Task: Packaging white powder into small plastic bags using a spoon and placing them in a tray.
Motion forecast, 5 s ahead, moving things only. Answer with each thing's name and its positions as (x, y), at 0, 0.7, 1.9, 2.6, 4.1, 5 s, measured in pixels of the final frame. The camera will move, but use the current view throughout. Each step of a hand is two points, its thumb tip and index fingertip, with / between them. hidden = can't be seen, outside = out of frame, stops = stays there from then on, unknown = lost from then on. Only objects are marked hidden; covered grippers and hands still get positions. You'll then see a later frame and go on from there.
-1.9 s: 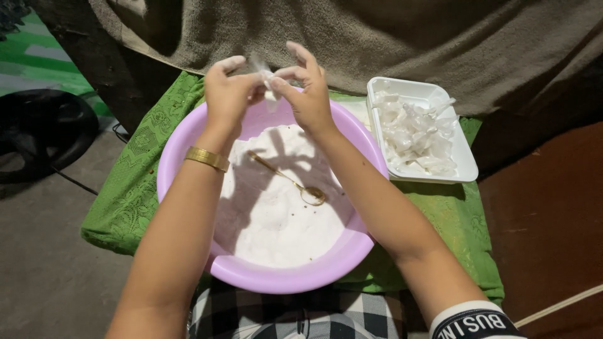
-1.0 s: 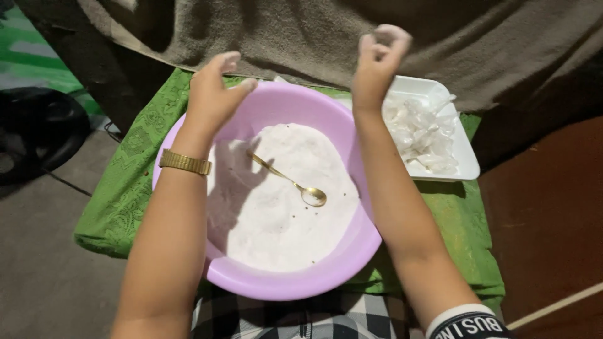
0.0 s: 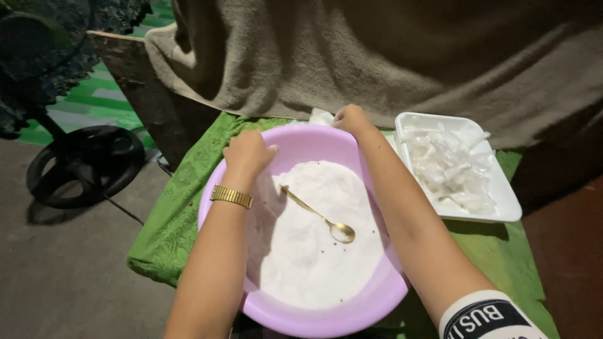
small clear plastic bag: (321, 118) (329, 121) hidden (333, 120) (284, 122) (277, 153)
left hand: (277, 149)/(259, 147) (279, 150)/(260, 147) (263, 156)/(249, 147) (267, 145)/(255, 147) (290, 115)/(289, 121) (301, 138)/(292, 130)
right hand: (332, 125)/(335, 120) (342, 122)/(344, 121) (346, 146)/(344, 145) (352, 125)/(350, 132) (305, 101)/(320, 84) (302, 124)/(295, 108)

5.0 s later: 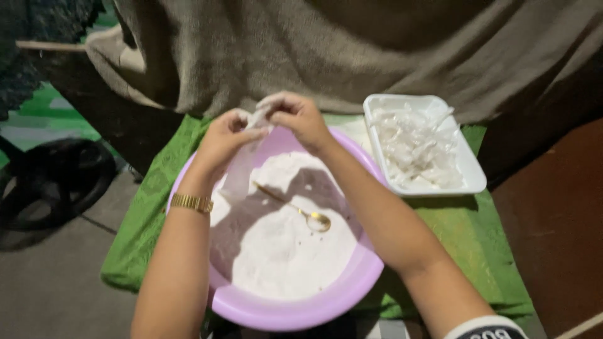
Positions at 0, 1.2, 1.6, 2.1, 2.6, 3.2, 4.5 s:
gold spoon: (294, 207) (296, 206) (281, 187) (289, 129) (280, 157) (332, 92) (328, 98)
small clear plastic bag: (245, 151) (231, 144) (237, 145) (233, 143) (230, 147) (229, 159) (238, 169)
left hand: (269, 133)/(258, 125) (230, 99)/(245, 124) (251, 114)/(250, 120) (243, 112)/(241, 120) (243, 108)/(245, 123) (260, 134)/(250, 154) (260, 128)/(262, 126)
right hand: (268, 118)/(258, 101) (269, 195)/(278, 186) (262, 183)/(270, 182) (296, 92)/(293, 101) (282, 119)/(283, 123) (374, 60)/(362, 74) (361, 54)/(354, 61)

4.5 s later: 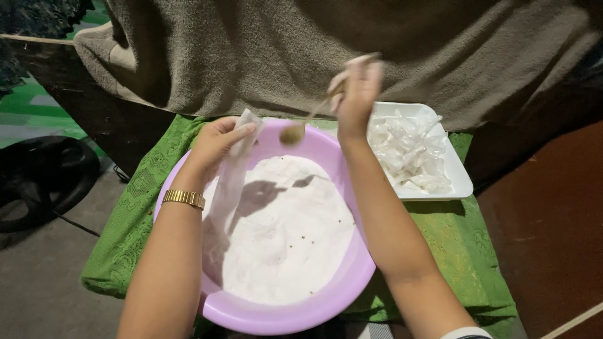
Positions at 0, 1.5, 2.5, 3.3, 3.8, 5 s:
gold spoon: (325, 102) (290, 204) stops
small clear plastic bag: (232, 169) (258, 136) (259, 123) (263, 109) (268, 103) (415, 97)
left hand: (256, 129)/(257, 127) (259, 149)/(251, 141) (262, 122)/(260, 123) (264, 119)/(264, 121) (261, 117)/(265, 119) (272, 134)/(269, 132)
right hand: (358, 60)/(351, 67) (269, 135)/(260, 129) (277, 110)/(270, 85) (265, 119)/(272, 116) (260, 118)/(267, 120) (371, 74)/(394, 61)

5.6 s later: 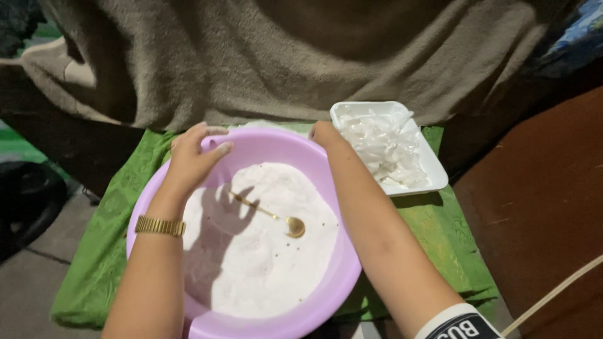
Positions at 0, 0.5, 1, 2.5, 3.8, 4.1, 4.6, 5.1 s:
gold spoon: (269, 214) (269, 214) (269, 214) (257, 187) (302, 104) (310, 103) stops
small clear plastic bag: hidden (265, 98) (218, 139) (198, 176) (202, 170) (206, 178) (215, 182) (214, 181)
left hand: (231, 147)/(226, 135) (239, 148)/(239, 141) (215, 119)/(218, 129) (201, 109)/(210, 127) (233, 148)/(230, 140) (244, 163)/(243, 149) (246, 163)/(248, 158) (244, 162)/(243, 168)
right hand: (310, 135)/(313, 143) (288, 91)/(289, 90) (229, 162)/(223, 155) (243, 178)/(237, 167) (336, 77)/(323, 83) (350, 75)/(337, 81) stops

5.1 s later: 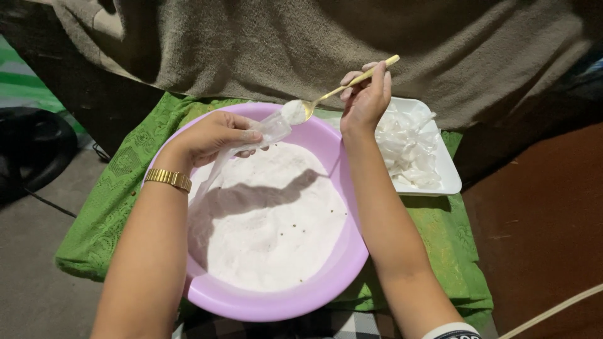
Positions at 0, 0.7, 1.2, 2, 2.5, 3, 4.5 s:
gold spoon: (339, 89) (339, 79) (279, 195) stops
small clear plastic bag: (229, 155) (231, 162) (250, 145) (279, 95) (283, 116) (253, 135) (259, 136)
left hand: (261, 140)/(259, 146) (261, 119)/(261, 122) (256, 106)/(250, 95) (288, 148)/(287, 126) (262, 129)/(262, 147) (252, 135)/(247, 146) (260, 157)/(252, 150)
right hand: (383, 62)/(368, 71) (384, 59)/(367, 58) (260, 131)/(262, 121) (286, 88)/(285, 92) (264, 140)/(245, 109) (259, 136)/(246, 127) (274, 129)/(267, 125)

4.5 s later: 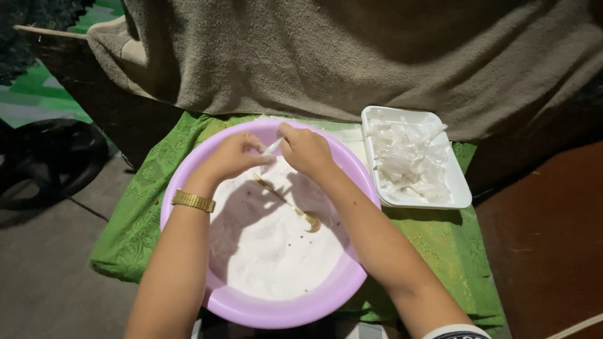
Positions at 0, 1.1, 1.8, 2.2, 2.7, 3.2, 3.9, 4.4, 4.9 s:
small clear plastic bag: (271, 148) (269, 142) (277, 120) (273, 122) (262, 124) (268, 121) (426, 108) hidden hidden
left hand: (272, 168)/(265, 161) (264, 145)/(270, 132) (268, 129)/(266, 123) (267, 126)/(255, 105) (263, 125)/(252, 96) (275, 136)/(250, 97) (261, 119)/(259, 121) (253, 124)/(248, 110) (246, 124)/(244, 114)
right hand: (286, 141)/(280, 137) (276, 145)/(271, 147) (256, 136)/(271, 136) (269, 128)/(274, 132) (272, 126)/(274, 128) (277, 122)/(277, 119) (373, 83)/(397, 70) (333, 125)/(336, 127) (345, 137)/(347, 139)

